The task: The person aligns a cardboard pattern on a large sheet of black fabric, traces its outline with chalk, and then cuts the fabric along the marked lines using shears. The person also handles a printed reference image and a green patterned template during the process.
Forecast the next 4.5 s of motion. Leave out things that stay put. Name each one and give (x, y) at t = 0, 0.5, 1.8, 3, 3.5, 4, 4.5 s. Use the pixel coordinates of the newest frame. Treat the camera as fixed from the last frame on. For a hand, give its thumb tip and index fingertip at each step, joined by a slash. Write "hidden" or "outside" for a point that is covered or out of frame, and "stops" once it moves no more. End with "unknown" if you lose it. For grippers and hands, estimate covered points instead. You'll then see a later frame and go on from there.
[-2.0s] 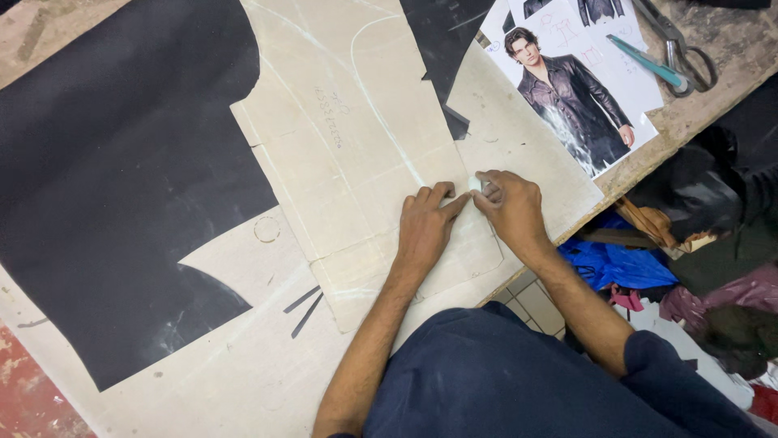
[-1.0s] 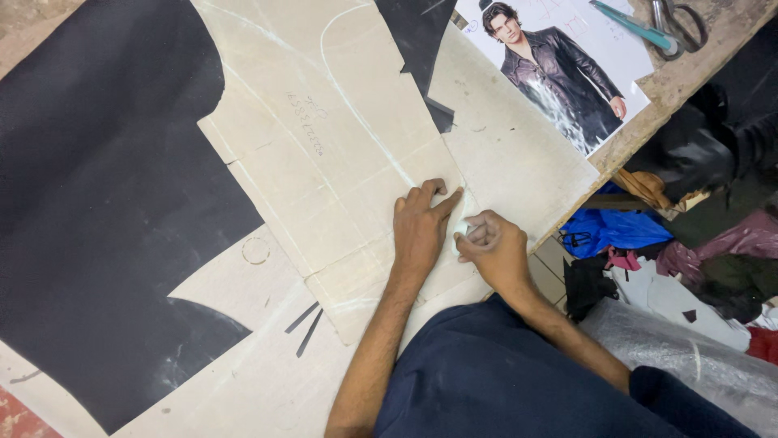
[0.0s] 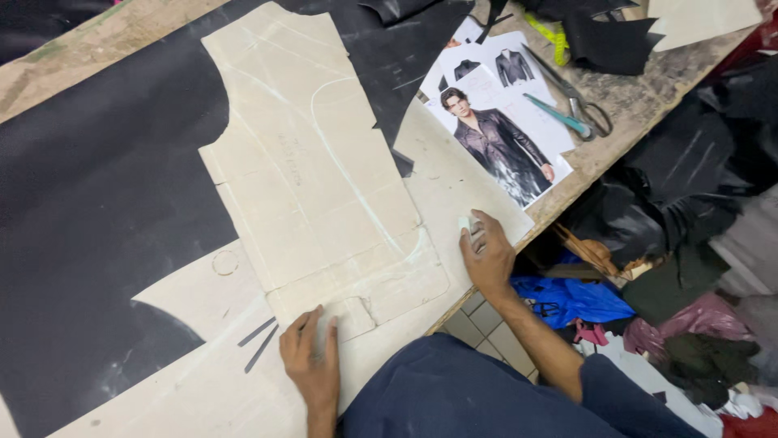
cardboard pattern with green printed back: (319, 170) (319, 170) (319, 170) (317, 193) (309, 182) stops
pale tailor's chalk: (466, 225) (468, 222) (498, 220) (487, 223) (465, 251) (393, 258) (386, 259)
left hand: (332, 326)/(318, 310) (327, 317)/(319, 307) (314, 335)/(291, 339) (289, 346)/(285, 352) (354, 316)/(335, 314) (426, 318)/(411, 290) (419, 329)/(409, 292)
right hand: (465, 231)/(477, 211) (464, 231)/(472, 211) (487, 237)/(479, 216) (479, 229)/(472, 210) (462, 257)/(451, 238) (399, 262)/(391, 242) (400, 260)/(395, 240)

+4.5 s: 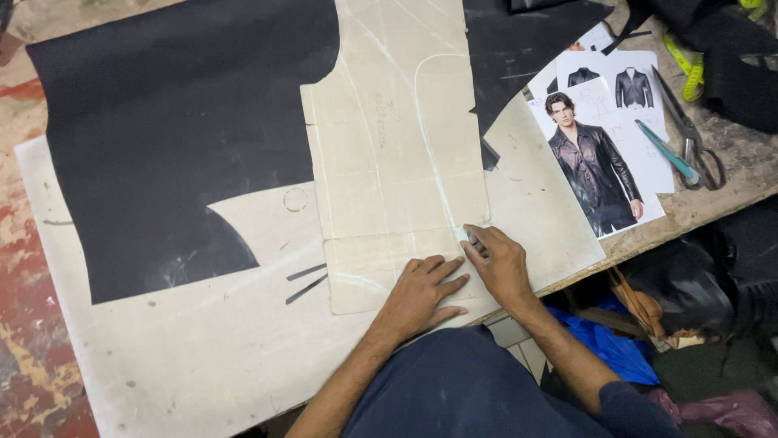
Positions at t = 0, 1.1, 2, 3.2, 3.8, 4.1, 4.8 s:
cardboard pattern with green printed back: (395, 140) (395, 140) (395, 140) (405, 152) (381, 53) (351, 88) (338, 95)
pale tailor's chalk: (462, 235) (425, 121) (451, 45) (551, 167) stops
left hand: (463, 313)/(465, 276) (459, 311)/(461, 274) (458, 307)/(461, 275) (367, 270)/(339, 242) (271, 229)/(242, 208) (251, 171)/(217, 175) (246, 162)/(169, 159)
right hand: (465, 244)/(467, 224) (422, 126)/(427, 109) (451, 42)/(461, 28) (468, 203)/(475, 173) (439, 117)/(410, 96) (436, 158)/(414, 143) (440, 157)/(416, 146)

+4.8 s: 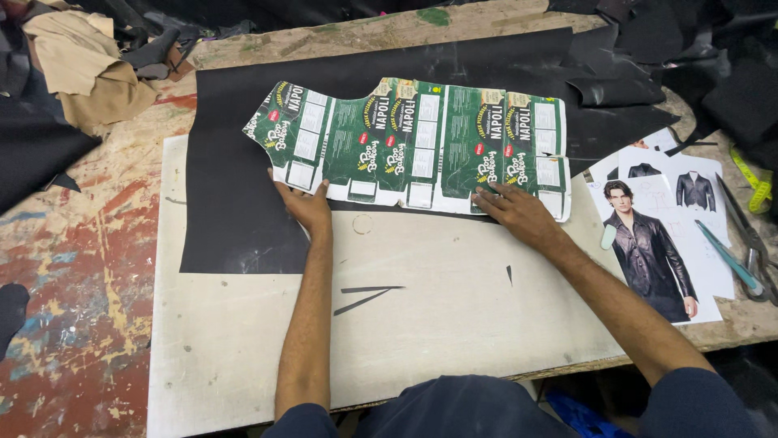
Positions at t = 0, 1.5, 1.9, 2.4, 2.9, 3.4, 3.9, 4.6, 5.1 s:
cardboard pattern with green printed back: (413, 144) (406, 145) (380, 140) (382, 138) (414, 144) (418, 146) (418, 147) (404, 136) (407, 150)
pale tailor's chalk: (608, 237) (608, 237) (608, 237) (608, 237) (608, 237) (608, 237) (608, 237) (608, 237) (598, 219)
left hand: (326, 183)/(270, 170) (327, 186)/(291, 173) (326, 181)/(288, 165) (326, 183)/(290, 165) (324, 186)/(288, 170) (321, 185)/(285, 172) (322, 184)/(287, 171) (320, 174)/(251, 161) (314, 187)/(311, 164)
right hand: (496, 210)/(475, 196) (545, 192)/(548, 186) (465, 214)/(463, 197) (483, 208)/(487, 192) (552, 219)/(574, 195) (543, 223)/(569, 199) (545, 223)/(570, 199) (612, 253)/(589, 231) (592, 223)/(593, 209)

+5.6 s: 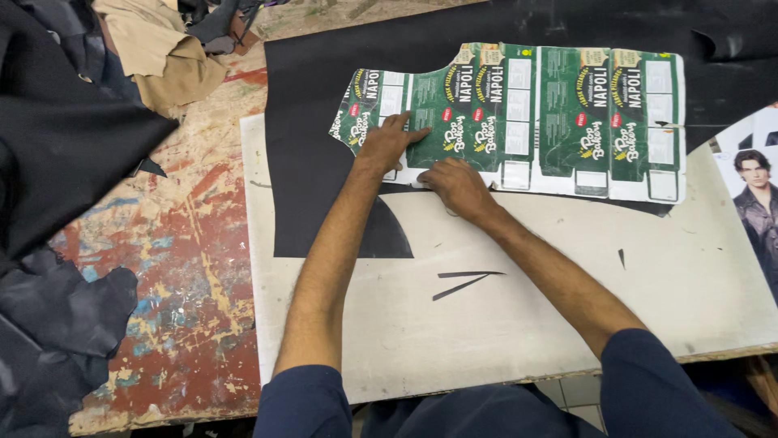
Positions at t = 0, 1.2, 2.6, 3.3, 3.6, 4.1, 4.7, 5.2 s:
pale tailor's chalk: (422, 183) hidden (723, 241) stops
left hand: (398, 167)/(431, 126) (404, 140)/(447, 126) (499, 168)/(444, 131) (379, 140)/(369, 117) (378, 140)/(367, 117) (376, 145)/(367, 118) (374, 144)/(368, 120) (388, 144)/(366, 119)
right hand: (429, 185)/(424, 179) (611, 203)/(597, 197) (562, 161)/(585, 120) (446, 139)/(455, 95) (387, 158)/(396, 111) (392, 176)/(386, 136) (483, 126)/(506, 91) (621, 165)/(667, 133)

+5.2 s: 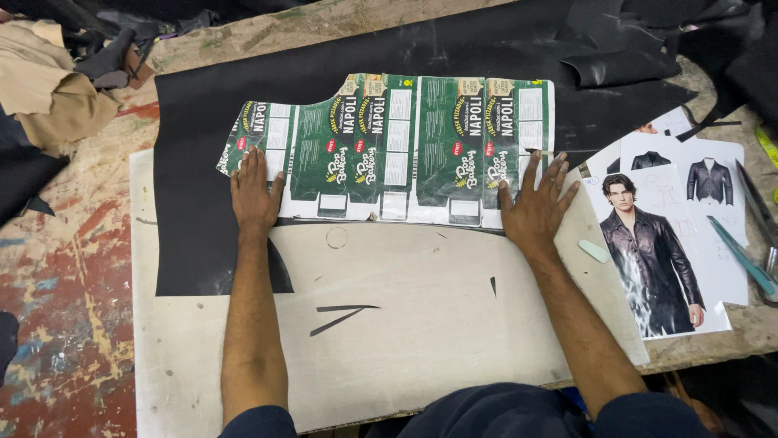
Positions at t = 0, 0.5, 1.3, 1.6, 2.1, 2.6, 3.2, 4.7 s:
cardboard pattern with green printed back: (391, 148) (373, 156) (321, 161) (311, 147) (334, 137) (354, 150) (418, 157) outside
left hand: (281, 172)/(257, 147) (309, 188)/(262, 153) (272, 174)/(258, 150) (273, 177)/(255, 151) (268, 166)/(254, 143) (256, 167)/(238, 148) (546, 384)/(573, 372) (566, 283)/(557, 260)
right hand: (502, 185)/(539, 153) (409, 162)/(433, 124) (286, 200)/(290, 165) (284, 182)/(290, 148) (444, 155)/(476, 125) (534, 163)/(559, 153) (556, 109)/(555, 108) (770, 282)/outside

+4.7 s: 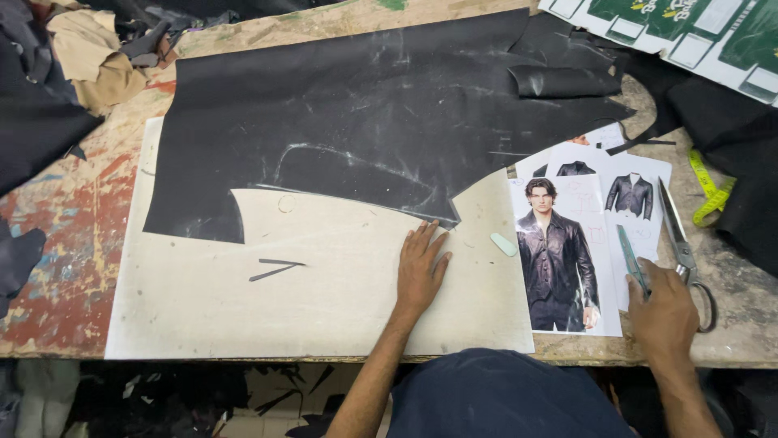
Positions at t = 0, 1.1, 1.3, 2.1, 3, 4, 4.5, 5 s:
pale tailor's chalk: (503, 245) (503, 245) (503, 245) (503, 245) (496, 235) (469, 218) (433, 198) (430, 203)
left hand: (449, 255)/(445, 235) (448, 251)/(446, 230) (448, 251)/(446, 231) (445, 252)/(443, 232) (434, 254)/(431, 234) (402, 230)/(404, 209) (367, 189)/(369, 170) (372, 189)/(375, 168)
right hand: (631, 281)/(641, 264) (466, 317)/(467, 308) (466, 316)/(466, 307) (478, 301)/(476, 291) (493, 245)/(492, 230) (446, 216)/(462, 193) (418, 181)/(427, 172) (413, 181)/(425, 177)

